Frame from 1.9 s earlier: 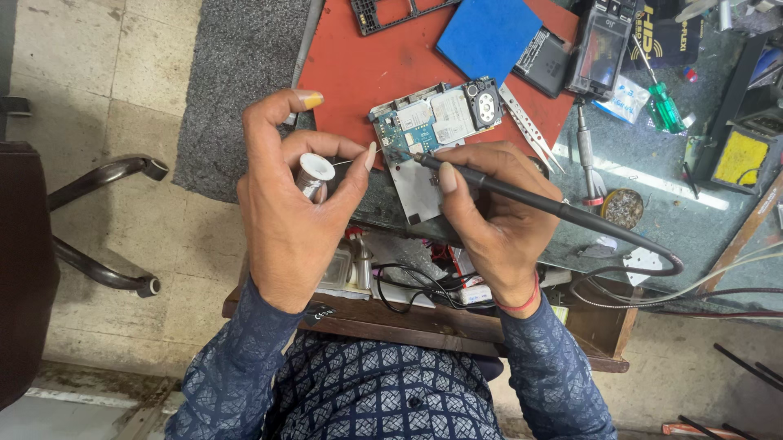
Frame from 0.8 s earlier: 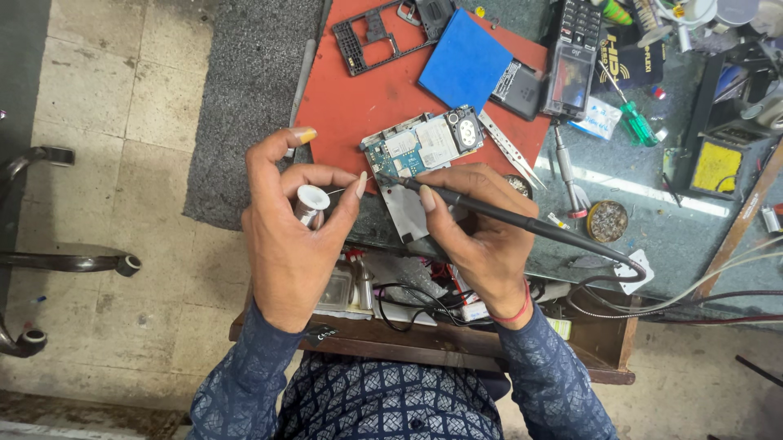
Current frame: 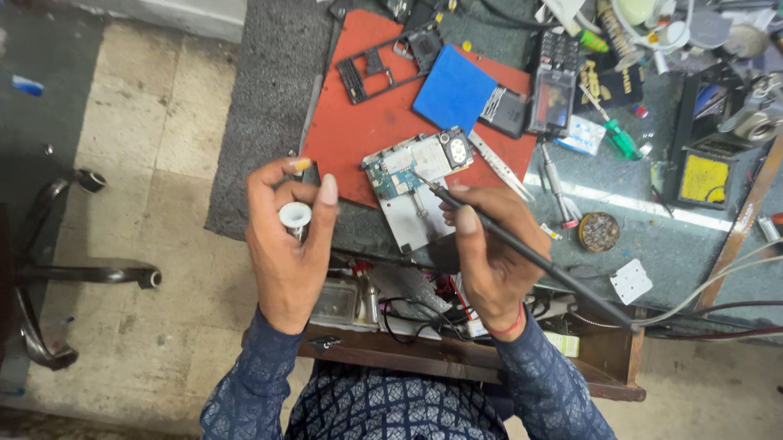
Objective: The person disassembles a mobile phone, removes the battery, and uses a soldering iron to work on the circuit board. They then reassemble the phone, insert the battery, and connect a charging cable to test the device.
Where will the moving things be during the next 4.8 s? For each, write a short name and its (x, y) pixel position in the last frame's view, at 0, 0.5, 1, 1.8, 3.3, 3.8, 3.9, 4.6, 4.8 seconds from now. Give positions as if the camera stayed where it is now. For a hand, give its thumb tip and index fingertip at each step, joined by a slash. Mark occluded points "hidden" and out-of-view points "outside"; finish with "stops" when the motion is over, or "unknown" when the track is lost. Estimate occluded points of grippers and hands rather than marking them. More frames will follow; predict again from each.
white spool of solder wire: (295, 220) (363, 131) (526, 30) (523, 35) stops
black soldering iron: (508, 238) (694, 253) (693, 270) outside outside stops
left hand: (331, 187)/(302, 165) (400, 131)/(405, 96) (550, 57)/outside (323, 256)/(317, 243) (402, 222)/(368, 156) (399, 219)/(365, 154) stops
right hand: (467, 207)/(464, 191) (698, 231)/(675, 226) (676, 235)/(674, 227) outside (450, 239)/(438, 220) (445, 246)/(443, 223) (444, 246)/(440, 221) (437, 236)/(428, 220) (435, 237)/(434, 222)

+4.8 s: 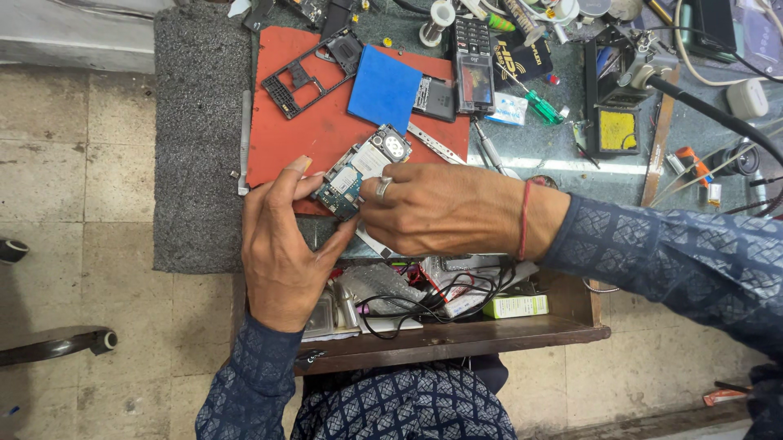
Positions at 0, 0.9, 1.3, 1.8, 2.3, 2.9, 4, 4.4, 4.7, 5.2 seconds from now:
phone circuit board with screen: (362, 172) (364, 173) (366, 175) (367, 176) (364, 178) (360, 178) (417, 197) (372, 219) (378, 259) (351, 273)
left hand: (354, 223)/(304, 164) (350, 222)/(298, 160) (352, 224)/(299, 159) (352, 219)/(295, 161) (355, 221)/(305, 169) (357, 222)/(310, 192) (419, 301)/(469, 299) (428, 253)/(401, 189) (428, 278)/(413, 213) (392, 290)/(374, 224)
right hand: (394, 228)/(389, 214) (397, 233)/(413, 220) (411, 233)/(420, 206) (402, 221)/(369, 192) (404, 207)/(386, 176) (412, 197)/(422, 155) (459, 207)/(447, 164) (461, 262)/(480, 221) (641, 276)/(643, 274) (719, 241)/(741, 241)

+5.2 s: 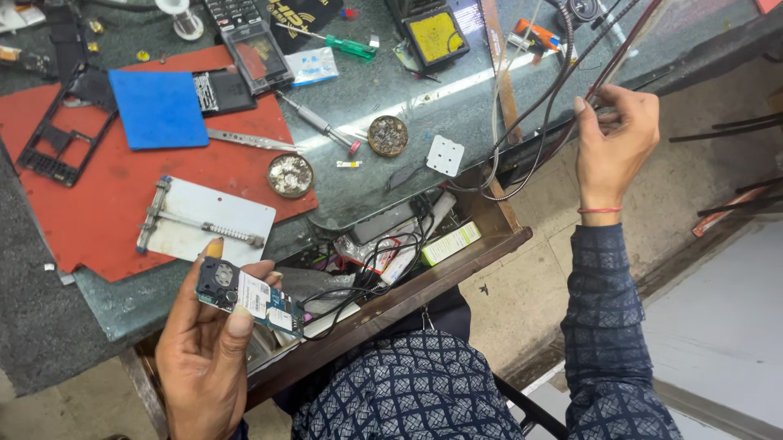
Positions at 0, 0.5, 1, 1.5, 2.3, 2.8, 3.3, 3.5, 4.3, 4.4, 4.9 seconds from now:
phone circuit board with screen: (251, 297) (244, 316) (208, 322) (195, 320) (199, 313) (201, 316) (202, 317) (204, 319) (198, 338) (200, 338) (198, 365)
white charging cable: (608, 76) (610, 69) (635, 115) (512, 205) (443, 262) (441, 256) (439, 257) (438, 258) (444, 266) (442, 261) (438, 226)
left hand: (250, 308)/(217, 249) (232, 328)/(221, 269) (203, 340)/(202, 290) (180, 352)/(175, 275) (174, 341)/(114, 274) (176, 346)/(123, 277) (178, 348)/(126, 284) (179, 348)/(126, 284) (200, 362)/(118, 315) (196, 364)/(120, 316) (219, 399)/(71, 362)
right hand: (582, 100)/(599, 91) (602, 87)/(621, 89) (563, 198)/(577, 205) (499, 351)/(489, 346) (318, 344)/(315, 322) (317, 345)/(313, 326) (318, 347)/(314, 326) (315, 346)/(315, 325) (317, 340)/(316, 324) (321, 342)/(316, 326) (350, 329)/(345, 303)

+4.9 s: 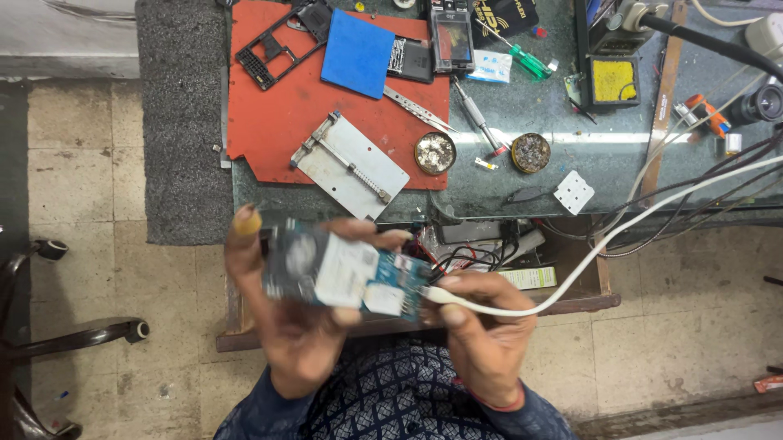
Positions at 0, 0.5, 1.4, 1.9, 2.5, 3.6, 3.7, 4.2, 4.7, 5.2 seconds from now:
phone circuit board with screen: (346, 274) (365, 267) (425, 222) (426, 226) (375, 268) (382, 280) (386, 277) (405, 289) (384, 299) (354, 282)
white charging cable: (599, 246) (644, 189) (623, 224) (624, 226) (623, 221) (721, 197) stops
left hand: (352, 310)/(257, 225) (391, 295)/(253, 211) (404, 237)/(354, 158) (407, 239)/(346, 168) (385, 288)/(311, 185) (388, 307)/(321, 206) (385, 317)/(323, 210) (419, 325)/(392, 238) (376, 279)/(413, 283) (379, 281)/(370, 263)
right hand: (453, 307)/(453, 282) (433, 280)/(431, 283) (439, 272)/(433, 241) (439, 273)/(432, 241) (430, 302)/(427, 283) (430, 268)/(416, 239) (437, 268)/(424, 237) (430, 273)/(417, 242) (579, 203)/(609, 167) (590, 190)/(603, 170)

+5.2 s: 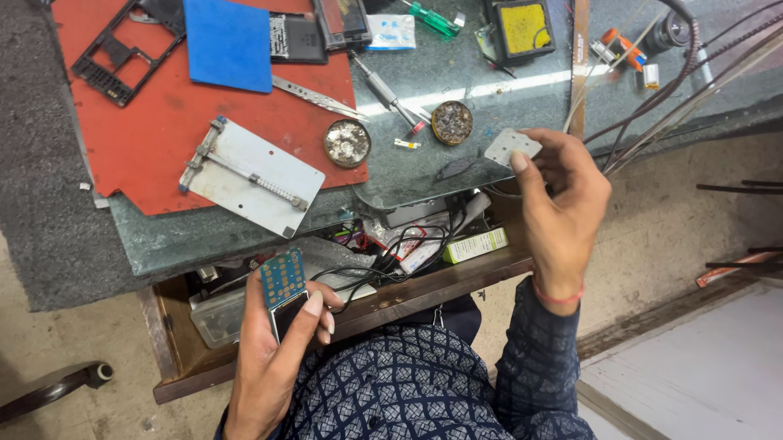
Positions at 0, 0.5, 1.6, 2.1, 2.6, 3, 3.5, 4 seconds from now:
phone circuit board with screen: (288, 302) (260, 274) (242, 280) (276, 283) (293, 279) (300, 273) (304, 265) (302, 241)
white keypad dome sheet: (511, 149) (365, 225) (343, 247) (354, 241) (346, 249) (334, 253) (334, 243) (336, 217)
left hand: (314, 296)/(304, 275) (313, 271)/(276, 241) (301, 276)/(235, 233) (286, 285)/(262, 257) (304, 289)/(267, 261) (304, 286)/(254, 250) (287, 276)/(237, 229) (316, 228)/(214, 181)
right hand: (514, 156)/(524, 132) (387, 234)/(388, 210) (365, 261)/(369, 221) (382, 247)/(380, 228) (376, 255)/(377, 239) (367, 252)/(370, 238) (364, 244)/(369, 234) (383, 217)/(397, 217)

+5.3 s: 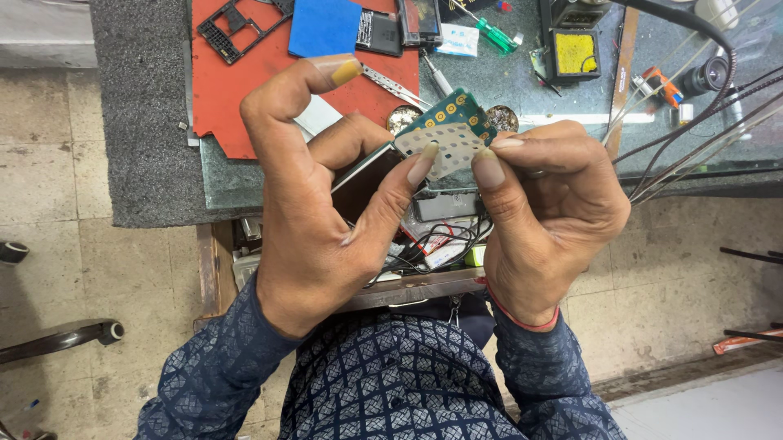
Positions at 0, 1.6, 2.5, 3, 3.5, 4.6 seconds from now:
phone circuit board with screen: (410, 155) (405, 168) (429, 166) (425, 168) (416, 162) (414, 192)
white keypad dome sheet: (440, 149) (445, 144) (469, 143) (464, 145) (453, 138) (447, 180)
left hand: (420, 162)/(333, 80) (422, 168)/(337, 94) (445, 168)/(354, 97) (437, 170)/(351, 104) (431, 171)/(342, 98) (425, 193)/(366, 120)
right hand: (485, 156)/(509, 160) (480, 159)/(508, 146) (509, 141)/(531, 155) (502, 143)/(525, 156) (490, 139)/(517, 150) (467, 157)/(472, 160)

